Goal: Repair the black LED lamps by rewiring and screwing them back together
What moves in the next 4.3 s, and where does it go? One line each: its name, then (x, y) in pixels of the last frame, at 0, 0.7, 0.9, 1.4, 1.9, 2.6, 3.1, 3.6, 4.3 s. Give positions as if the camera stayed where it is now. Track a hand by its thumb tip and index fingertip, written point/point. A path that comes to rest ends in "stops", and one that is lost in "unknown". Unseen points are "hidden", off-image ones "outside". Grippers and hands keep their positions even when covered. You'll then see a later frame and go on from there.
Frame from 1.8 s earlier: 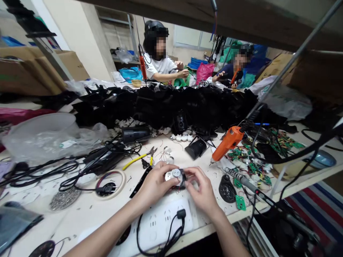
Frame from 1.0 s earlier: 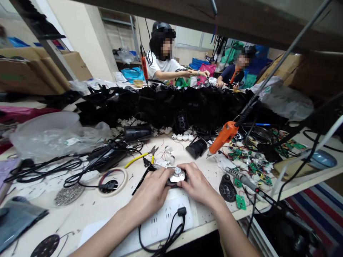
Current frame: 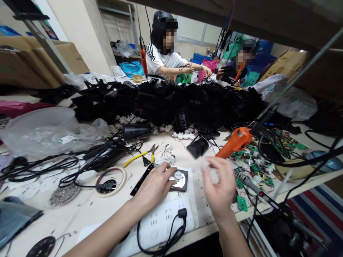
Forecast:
orange electric screwdriver: (234, 143) (211, 150) (205, 153) (202, 157) (201, 156) (206, 155) (190, 157) (184, 156) (186, 155)
left hand: (173, 179)/(177, 170) (179, 180)/(182, 174) (179, 179)/(180, 177) (179, 179)/(177, 178) (178, 179)/(177, 178) (175, 179)/(180, 173) (174, 183)/(172, 177) stops
right hand: (205, 167)/(205, 158) (226, 154)/(196, 150) (225, 151)/(191, 142) (221, 156)/(187, 149) (219, 159)/(189, 154) (230, 158)/(191, 151) (211, 160)/(175, 152) (202, 159)/(171, 160) (204, 160)/(174, 153)

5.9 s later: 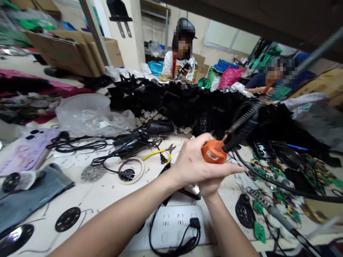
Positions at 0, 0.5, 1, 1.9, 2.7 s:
orange electric screwdriver: (213, 152) (214, 149) (223, 160) (242, 159) (278, 170)
left hand: (244, 169)/(215, 153) (243, 166)/(211, 155) (213, 163)/(204, 139) (161, 155)/(162, 158) (188, 185)/(196, 172)
right hand: (231, 156)/(204, 160) (229, 157)/(207, 162) (247, 160)/(204, 148) (257, 163)/(234, 153) (195, 182)/(194, 178)

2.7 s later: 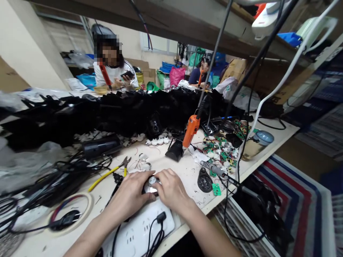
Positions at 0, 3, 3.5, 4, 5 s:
black lamp shell with bracket: (175, 150) (154, 152) (157, 154) (157, 154) (148, 150)
right hand: (154, 183)/(153, 180) (132, 154)/(132, 152) (177, 142)/(181, 139) (177, 140)/(178, 138) (178, 163)/(181, 168)

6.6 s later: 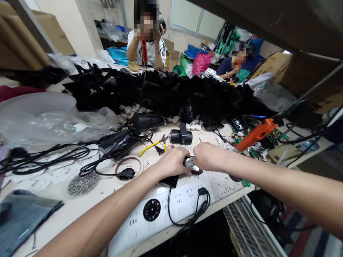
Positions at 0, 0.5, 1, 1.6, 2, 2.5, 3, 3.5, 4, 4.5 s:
small silver motor with white plate: (190, 163) (190, 163) (190, 163) (190, 163) (192, 164) (193, 164) (193, 163) (197, 155) (196, 155) (194, 156)
small blue-handled screwdriver: (195, 154) (190, 154) hidden hidden hidden hidden hidden (205, 151) (208, 153) (206, 161)
left hand: (192, 174)/(188, 162) (193, 173)/(189, 159) (192, 173)/(187, 160) (190, 175)/(191, 159) (188, 170)/(187, 162) (189, 175)/(187, 161) (188, 172)/(186, 162) (189, 173)/(187, 161) (202, 163)/(199, 148) (203, 162)/(198, 150)

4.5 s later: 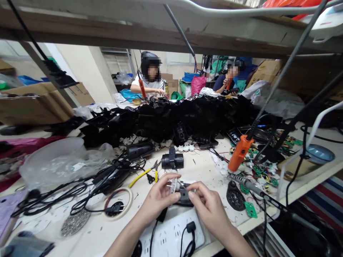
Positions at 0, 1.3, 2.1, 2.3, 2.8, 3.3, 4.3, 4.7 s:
small silver motor with white plate: (175, 186) (181, 187) (182, 186) (180, 186) (180, 182) stops
small blue-handled screwdriver: (189, 189) (188, 189) (192, 191) (196, 188) (195, 186) (187, 185) (188, 189) (191, 186)
left hand: (180, 193)/(181, 177) (182, 189)/(184, 185) (186, 188)/(186, 182) (187, 189)/(186, 182) (188, 185)/(186, 173) (183, 182)/(181, 173) (186, 186)/(182, 174) (186, 186)/(182, 176)
right hand: (190, 192)/(186, 193) (194, 192)/(185, 190) (196, 192)/(190, 196) (200, 190)/(195, 195) (200, 191)/(192, 188) (191, 188)/(182, 181) (190, 191)/(181, 185) (195, 188)/(187, 185)

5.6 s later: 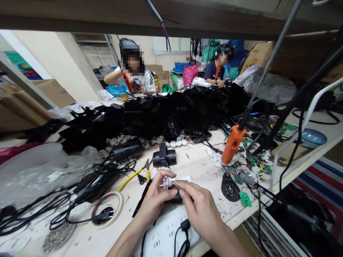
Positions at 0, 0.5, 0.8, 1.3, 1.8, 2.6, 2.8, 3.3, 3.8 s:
small silver motor with white plate: (168, 183) (166, 184) (164, 182) (160, 177) (161, 179) (166, 178) (166, 178) (166, 179) (164, 177)
small blue-handled screwdriver: hidden hidden hidden hidden (172, 186) (176, 190) (176, 189) (177, 191) hidden
left hand: (177, 192)/(173, 179) (175, 191)/(171, 179) (171, 189)/(169, 176) (167, 180)/(162, 173) (167, 186)/(162, 172) (170, 181)/(165, 174) stops
right hand: (184, 190)/(172, 183) (182, 193)/(170, 183) (181, 193)/(168, 180) (177, 184)/(169, 170) (176, 190)/(168, 186) (177, 191)/(167, 183) (178, 191)/(168, 183) (177, 192)/(170, 190) (177, 191)/(169, 195)

